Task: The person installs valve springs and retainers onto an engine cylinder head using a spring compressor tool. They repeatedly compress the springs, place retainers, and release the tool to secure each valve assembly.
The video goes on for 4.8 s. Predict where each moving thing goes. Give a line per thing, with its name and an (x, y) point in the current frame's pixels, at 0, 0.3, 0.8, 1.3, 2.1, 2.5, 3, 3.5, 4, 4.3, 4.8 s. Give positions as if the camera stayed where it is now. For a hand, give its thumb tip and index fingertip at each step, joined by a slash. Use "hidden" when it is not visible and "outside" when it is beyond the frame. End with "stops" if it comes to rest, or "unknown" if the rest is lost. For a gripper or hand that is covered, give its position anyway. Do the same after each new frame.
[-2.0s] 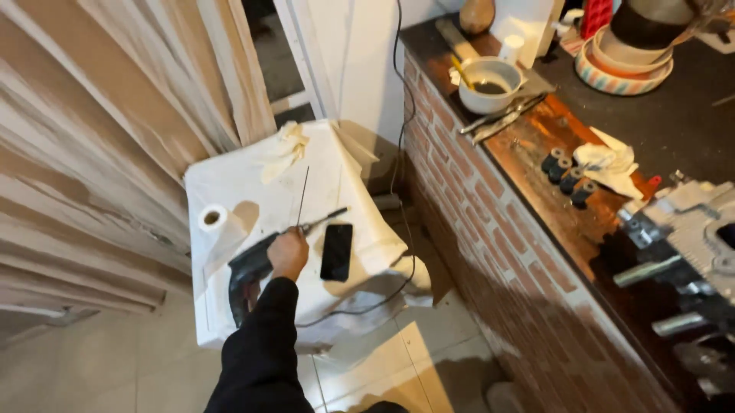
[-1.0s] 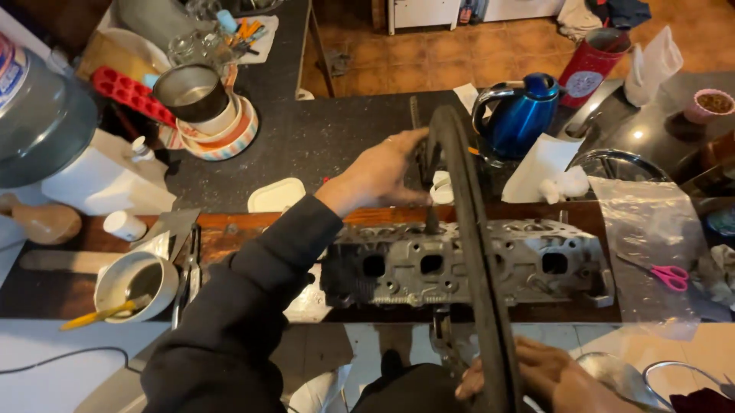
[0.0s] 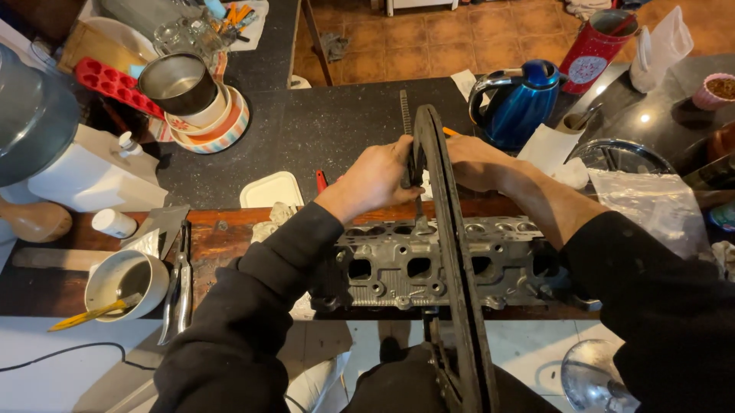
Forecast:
C-shaped valve spring compressor: (455, 247) (461, 251) (474, 257) (477, 260) (475, 266) (462, 267) (467, 273) (468, 276) (465, 272) (472, 270) (479, 322)
left hand: (416, 195)/(409, 143) (416, 200)/(411, 147) (421, 198)/(414, 152) (421, 197)/(415, 153) (422, 199)/(416, 154) (415, 194)/(414, 159) (418, 197)/(417, 160) (418, 195)/(416, 159) (414, 189)/(413, 152) (411, 188)/(410, 151) (411, 224)/(407, 180)
right hand: (436, 170)/(431, 171) (440, 176)/(440, 174) (439, 180)/(450, 183) (444, 184)/(454, 175) (438, 174)/(433, 133) (443, 169)/(432, 106) (449, 215)/(456, 208) (488, 351)/(475, 347) (456, 350)/(442, 345) (475, 344)/(459, 339) (433, 406)/(412, 394)

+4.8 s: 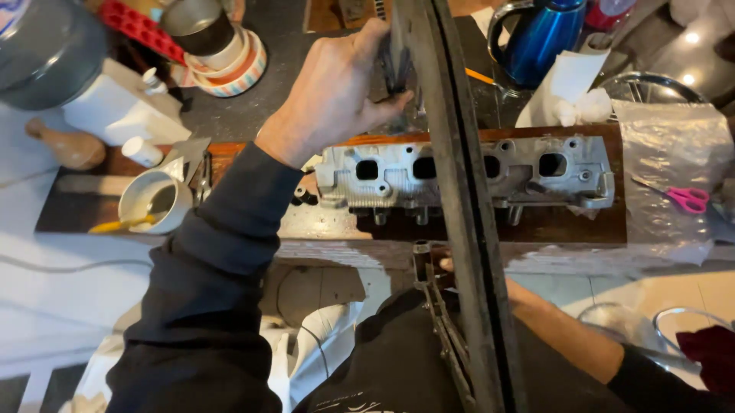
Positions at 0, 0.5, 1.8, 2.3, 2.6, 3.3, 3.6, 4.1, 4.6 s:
C-shaped valve spring compressor: (465, 195) outside outside outside outside outside outside outside outside
left hand: (397, 90)/(386, 28) (296, 281)/(237, 243) (248, 396)/(177, 396) (261, 362)/(212, 360) (238, 391)/(202, 385) outside outside outside outside
right hand: (426, 290)/(408, 282) (419, 379)/(418, 374) outside outside outside outside (381, 396)/outside (362, 374)/(349, 353) outside/(246, 403)

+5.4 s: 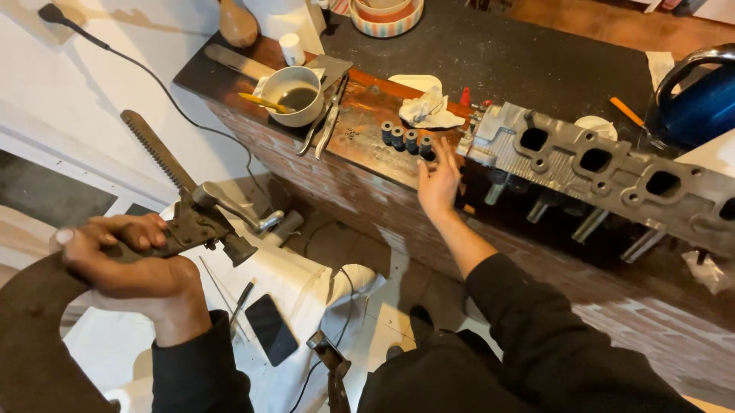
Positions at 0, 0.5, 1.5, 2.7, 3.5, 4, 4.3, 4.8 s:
C-shaped valve spring compressor: (40, 344) outside (242, 393) hidden hidden (191, 363) stops
valve spring with retainer: (427, 148) (416, 142) hidden hidden hidden hidden hidden (648, 406)
left hand: (78, 239)/(103, 251) (44, 258)/(80, 271) (114, 300)/(136, 296) unknown
right hand: (422, 167)/(432, 144) (420, 151)/(424, 139) (301, 330)/(301, 339) unknown

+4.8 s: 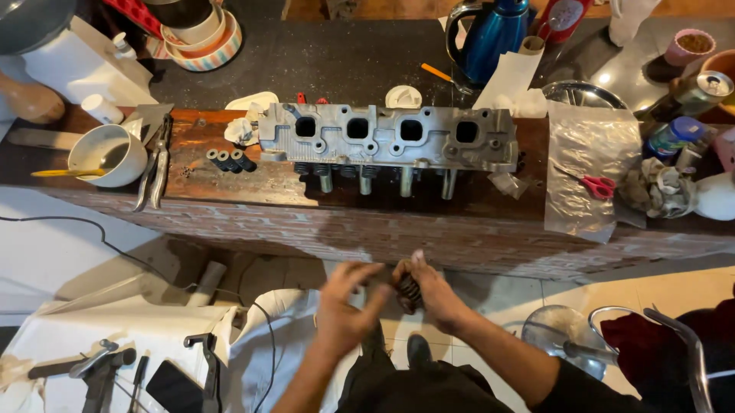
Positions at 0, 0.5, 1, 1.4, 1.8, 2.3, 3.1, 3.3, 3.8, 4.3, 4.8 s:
valve spring with retainer: (408, 288) (393, 253) (393, 222) (400, 189) (406, 184) (405, 179) (407, 178) (413, 181) (432, 190) stops
left hand: (381, 283)/(379, 266) (398, 271)/(393, 261) (389, 228)/(386, 231) (403, 203)/(394, 208) (397, 180)/(391, 189) (399, 177)/(398, 184) (394, 183)/(395, 191) (313, 200)/(313, 204) (192, 180)/(186, 178) (184, 174)/(184, 177) (185, 170)/(186, 171)
right hand: (417, 252)/(393, 284) (396, 236)/(395, 249) (395, 223)/(404, 212) (401, 188)/(408, 190) (401, 175)/(405, 191) (407, 183)/(409, 177) (415, 184)/(418, 170) (418, 187)/(421, 175) (445, 192)/(451, 206) (452, 196)/(457, 208) (446, 195)/(450, 204)

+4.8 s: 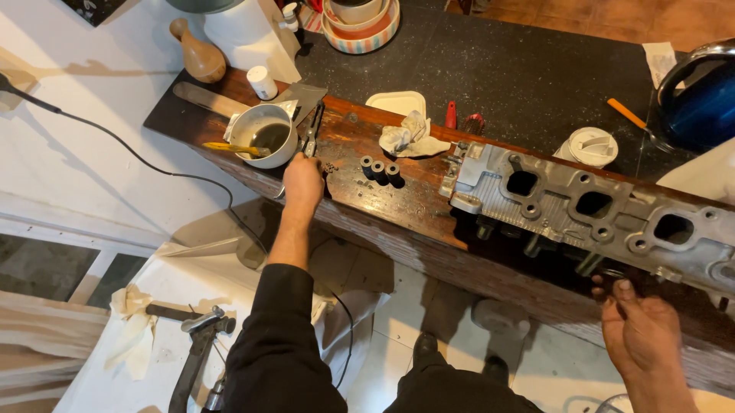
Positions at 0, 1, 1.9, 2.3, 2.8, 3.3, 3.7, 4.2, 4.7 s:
valve spring with retainer: (614, 273) (606, 273) (576, 257) (578, 256) (586, 256) stops
left hand: (319, 168)/(318, 169) (560, 293)/(550, 287) (573, 270)/(565, 268) (577, 265)/(560, 259) (581, 273)/(567, 266) (568, 305)/(566, 290) (604, 343)/(611, 329) (592, 316)/(592, 307) (578, 288)/(570, 278)
right hand: (627, 286)/(627, 297) (608, 267)/(624, 298) (584, 273)/(587, 258) (589, 275)/(593, 259) (591, 265)/(590, 263) (590, 267)/(595, 258) (593, 267)/(596, 266) (597, 266)/(601, 259) (595, 268)/(600, 259)

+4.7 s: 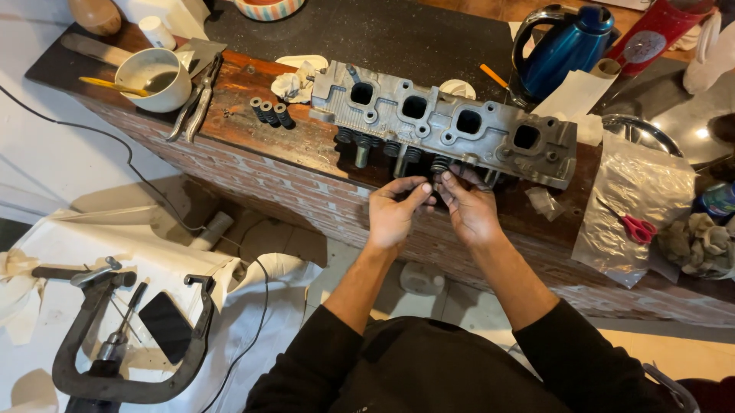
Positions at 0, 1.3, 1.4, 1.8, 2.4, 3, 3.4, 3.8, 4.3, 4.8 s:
left hand: (426, 187)/(423, 182) (438, 182)/(425, 178) (439, 181)/(426, 179) (436, 179)/(425, 176) (432, 179)/(428, 173) (431, 181)/(428, 172) (429, 181)/(429, 176) (433, 181)/(435, 176) stops
right hand: (445, 175)/(451, 170) (442, 178)/(448, 172) (444, 178)/(449, 172) (446, 178)/(451, 172) (440, 198)/(456, 163) (449, 186)/(451, 88) (446, 183)/(448, 97) (448, 183)/(455, 102) (449, 185)/(449, 93) (458, 185)/(454, 98)

